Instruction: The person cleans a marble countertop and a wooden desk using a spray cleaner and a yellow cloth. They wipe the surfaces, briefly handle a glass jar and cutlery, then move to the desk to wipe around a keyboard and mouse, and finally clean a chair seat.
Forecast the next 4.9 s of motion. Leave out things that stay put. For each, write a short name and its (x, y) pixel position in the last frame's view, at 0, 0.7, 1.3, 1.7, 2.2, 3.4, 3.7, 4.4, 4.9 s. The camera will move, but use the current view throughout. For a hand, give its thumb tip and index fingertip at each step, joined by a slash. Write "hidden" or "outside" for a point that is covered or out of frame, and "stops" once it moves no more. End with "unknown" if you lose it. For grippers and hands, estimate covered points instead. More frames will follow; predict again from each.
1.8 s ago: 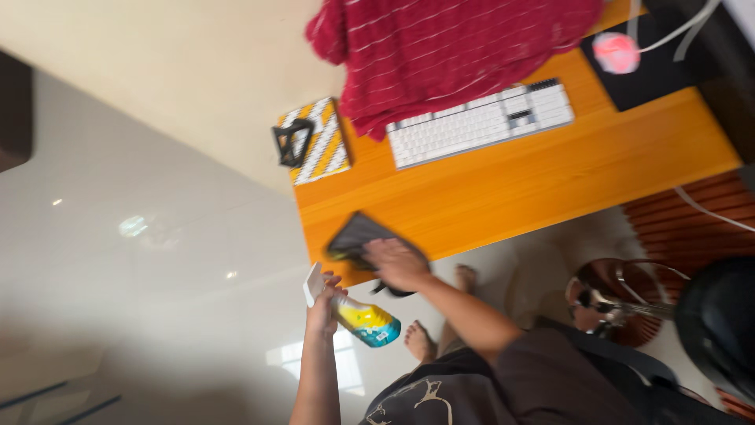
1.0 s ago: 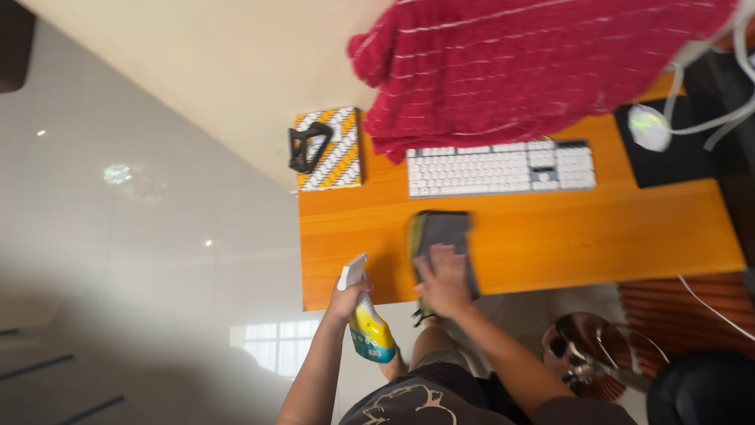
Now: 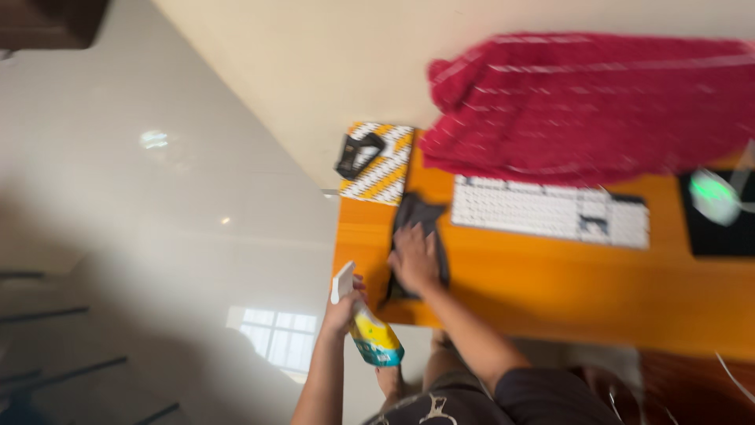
yellow and teal spray bottle: (372, 334) (369, 358) (341, 363) (339, 353) (354, 344) (362, 343) (398, 300) (370, 321) (355, 356)
grey and yellow cloth: (418, 242) (566, 285) (354, 265) (455, 263) (404, 297) (445, 285) (429, 227) (424, 195) (390, 285)
left hand: (360, 295)/(359, 277) (373, 320)/(375, 304) (331, 326)/(330, 308) (325, 317)/(324, 292) (343, 306)/(343, 283) (351, 296)/(354, 277) (389, 255)/(391, 243) (353, 276)/(353, 264) (341, 308)/(341, 289)
right hand: (396, 254)/(403, 230) (519, 289)/(541, 266) (345, 280)/(340, 257) (424, 260)/(431, 235) (396, 305)/(384, 290) (419, 284)/(420, 263) (411, 223)/(417, 202) (414, 187)/(420, 169) (378, 293)/(375, 270)

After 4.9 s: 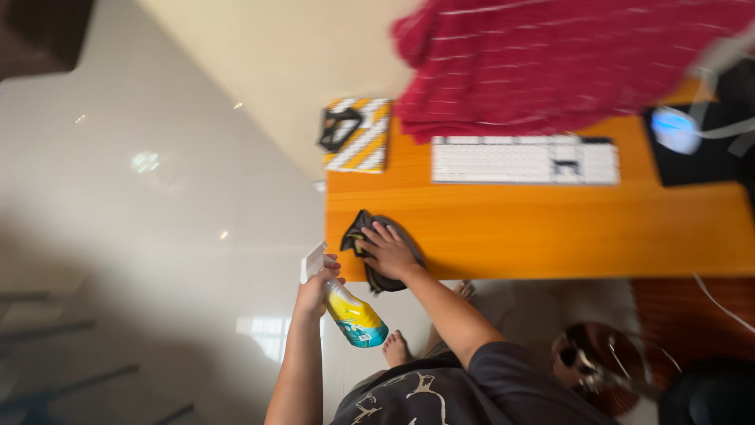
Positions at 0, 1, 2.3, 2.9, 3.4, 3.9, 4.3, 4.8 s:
yellow and teal spray bottle: (352, 315) (493, 256) (559, 259) (411, 305) (351, 336) (388, 302) (381, 287) (361, 299)
grey and yellow cloth: (380, 249) (543, 240) (719, 232) (468, 233) (426, 257) (542, 230) (403, 182) (401, 176)
left hand: (334, 272)/(332, 255) (495, 211)/(492, 198) (572, 221)/(576, 211) (407, 262)/(407, 238) (338, 292)/(341, 275) (379, 261)/(381, 248) (360, 248)/(360, 236) (345, 262)/(345, 250)
right hand: (369, 258)/(364, 237) (531, 248)/(535, 227) (697, 218)/(714, 210) (436, 237)/(459, 217) (410, 277)/(411, 256) (517, 222)/(545, 214) (384, 177)/(397, 161) (380, 165)/(393, 154)

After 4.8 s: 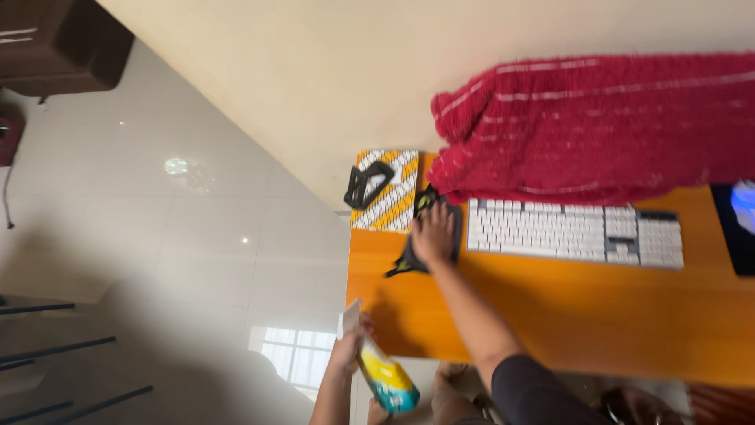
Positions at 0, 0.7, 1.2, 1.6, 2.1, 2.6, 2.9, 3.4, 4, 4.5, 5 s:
yellow and teal spray bottle: (383, 374) (337, 365) (326, 320) (328, 264) (317, 317) (332, 292) (341, 274) (376, 384) outside outside outside
grey and yellow cloth: (431, 233) (467, 335) (424, 297) (437, 222) (420, 204) (432, 220) (442, 284) (512, 397) outside outside outside
yellow and white patterned box with a black stand: (385, 190) (385, 190) (385, 190) (376, 201) (360, 234) (377, 207) (396, 190) (394, 184) stops
left hand: (368, 331)/(367, 315) (333, 325)/(335, 295) (326, 283)/(329, 259) (332, 230)/(339, 213) (324, 281)/(330, 268) (341, 257)/(349, 242) (358, 239)/(368, 225) (394, 370)/(422, 341) outside outside outside
right hand: (409, 221)/(423, 207) (443, 332)/(465, 316) (407, 287)/(413, 266) (432, 197)/(440, 184) (395, 186)/(395, 182) (419, 206)/(428, 192) (428, 277)/(434, 260) (508, 402)/(524, 398) outside outside outside

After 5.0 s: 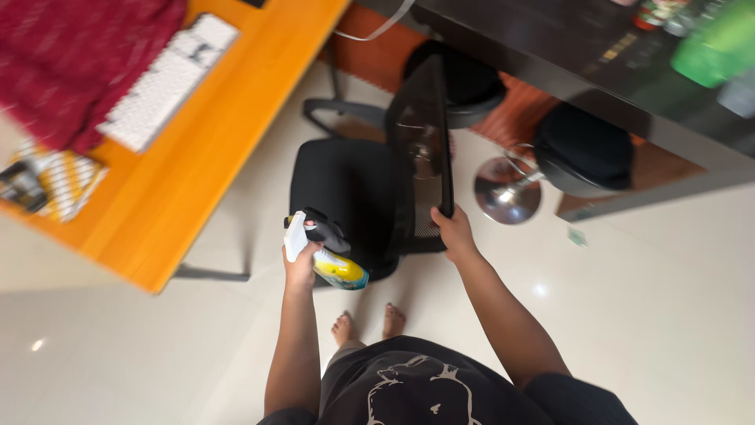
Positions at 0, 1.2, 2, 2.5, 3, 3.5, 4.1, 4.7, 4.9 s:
yellow and teal spray bottle: (334, 267) (293, 262) (430, 154) (429, 181) (459, 217) (462, 201) (459, 196) (444, 192) (437, 186)
grey and yellow cloth: (323, 230) (285, 214) (466, 105) (445, 136) (496, 166) (487, 135) (433, 124) (454, 122) (429, 117)
black mesh office chair: (372, 195) (310, 125) (294, 132) stops
black bar stool: (462, 83) (462, 83) (448, 89) (455, 112) (470, 137) (470, 139) (474, 134) stops
left hand: (319, 246)/(311, 223) (286, 241)/(287, 218) (428, 130)/(422, 119) (426, 148)/(420, 137) (457, 181)/(454, 177) (466, 169)/(453, 161) (459, 176)/(444, 167) (450, 174)/(436, 163) (444, 171)/(433, 158)
right hand: (433, 211)/(433, 207) (282, 173)/(296, 159) (464, 123)/(466, 101) (446, 157)/(445, 150) (499, 165)/(506, 161) (486, 147)/(493, 128) (429, 147)/(423, 134) (446, 126)/(447, 102) (428, 142)/(423, 122)

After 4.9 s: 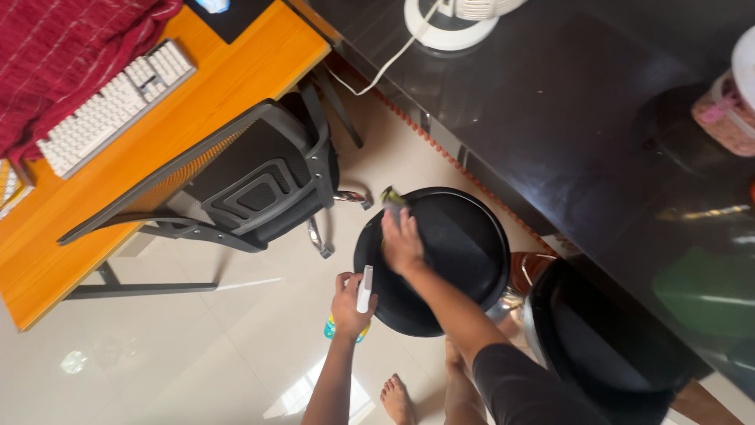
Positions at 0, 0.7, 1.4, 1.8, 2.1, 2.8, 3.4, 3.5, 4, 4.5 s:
yellow and teal spray bottle: (350, 319) (349, 319) (369, 327) (390, 341) (398, 291) (422, 337) (409, 407) (404, 424) outside outside
grey and yellow cloth: (396, 213) (430, 205) (449, 308) (421, 329) (427, 279) (589, 335) (529, 366) (501, 362) outside (516, 369)
black bar stool: (432, 261) (431, 263) (431, 268) (431, 259) (436, 210) (431, 187) stops
black bar stool: (602, 331) (602, 331) (602, 331) (602, 331) (602, 331) (600, 351) (579, 366) (552, 369) (521, 373) (545, 393)
left hand: (372, 299)/(362, 279) (372, 298)/(361, 277) (380, 301)/(355, 289) (386, 296)/(367, 285) (397, 248)/(374, 238) (429, 305)/(416, 293) (424, 372)/(421, 354) (426, 384)/(429, 360) outside/(486, 412) (461, 399)/(437, 378)
right hand: (385, 244)/(387, 217) (420, 228)/(420, 212) (421, 321)/(444, 301) (433, 296)/(446, 300) (449, 244)/(461, 247) (546, 342)/(569, 314) (498, 367)/(500, 358) (469, 364)/(474, 357) (580, 420)/(574, 411) (493, 418)/(493, 389)

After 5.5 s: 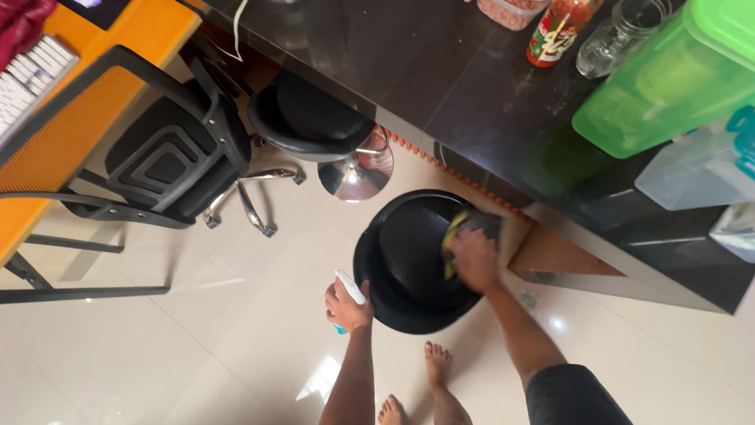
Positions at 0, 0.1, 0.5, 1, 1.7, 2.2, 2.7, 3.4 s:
yellow and teal spray bottle: (346, 305) (346, 304) (343, 282) (347, 287) (404, 256) (385, 317) outside outside
grey and yellow cloth: (472, 238) (485, 224) (415, 292) (387, 282) (490, 242) (418, 292) outside outside
black bar stool: (421, 261) (423, 262) (419, 264) (422, 258) (464, 217) (481, 218) (481, 218) hidden
left hand: (366, 283)/(339, 276) (366, 282)/(339, 275) (359, 274)/(333, 267) (359, 280)/(336, 273) (416, 235)/(393, 228) (369, 287)/(345, 274) outside outside
right hand: (455, 261)/(451, 242) (466, 240)/(471, 219) (409, 308)/(397, 294) (373, 311)/(371, 281) (491, 266)/(482, 243) (415, 294)/(413, 265) outside outside

